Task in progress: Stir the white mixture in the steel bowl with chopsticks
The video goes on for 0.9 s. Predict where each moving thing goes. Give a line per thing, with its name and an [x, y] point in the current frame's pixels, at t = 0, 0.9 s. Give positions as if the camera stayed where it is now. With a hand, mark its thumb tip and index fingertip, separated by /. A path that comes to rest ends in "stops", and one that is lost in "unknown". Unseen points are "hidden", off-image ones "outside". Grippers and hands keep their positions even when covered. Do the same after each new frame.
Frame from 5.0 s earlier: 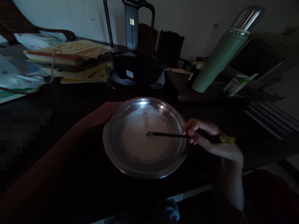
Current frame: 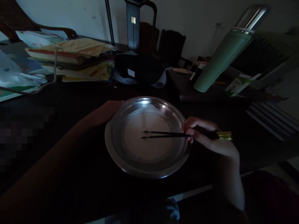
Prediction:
pair of black chopsticks with gold bands: [186, 135] [200, 133]
right hand: [186, 130]/[187, 136] [196, 123]/[195, 131]

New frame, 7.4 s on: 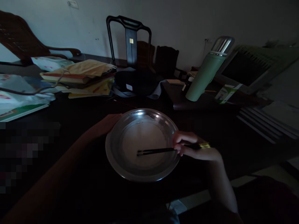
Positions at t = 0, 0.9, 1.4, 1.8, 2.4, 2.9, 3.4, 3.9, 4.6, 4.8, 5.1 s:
pair of black chopsticks with gold bands: [174, 149] [172, 138] [167, 148] [190, 148] [187, 147] [184, 143] [177, 143] [173, 145] [186, 148] [177, 159] [184, 146]
right hand: [174, 149]/[177, 152] [171, 139]/[173, 143] [166, 150]/[168, 151] [188, 148]/[190, 153] [183, 148]/[185, 151] [182, 143]/[184, 147] [175, 145]/[177, 147] [174, 146]/[176, 149] [185, 148]/[187, 152] [177, 161]/[180, 163] [180, 147]/[181, 151]

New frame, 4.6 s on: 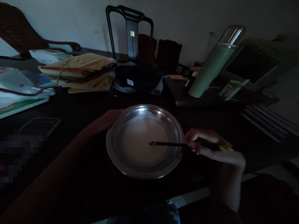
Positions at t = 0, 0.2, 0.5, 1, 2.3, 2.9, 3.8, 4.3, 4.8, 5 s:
pair of black chopsticks with gold bands: [189, 146] [180, 156] [187, 143] [173, 147] [188, 152] [185, 153] [183, 155] [187, 155] [187, 156] [182, 150]
right hand: [188, 146]/[190, 150] [179, 159]/[182, 161] [183, 144]/[184, 148] [172, 151]/[173, 152] [185, 151]/[186, 155] [184, 154]/[184, 157] [180, 157]/[178, 158] [186, 155]/[187, 160] [184, 159]/[184, 163] [178, 151]/[176, 154]

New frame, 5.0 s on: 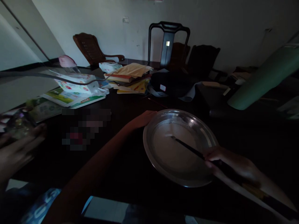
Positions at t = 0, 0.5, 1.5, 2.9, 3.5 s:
pair of black chopsticks with gold bands: [218, 164] [227, 171] [226, 173] [227, 181] [203, 161]
right hand: [213, 164]/[210, 167] [220, 170]/[219, 174] [217, 173]/[220, 183] [215, 178]/[218, 186] [204, 167]/[203, 169]

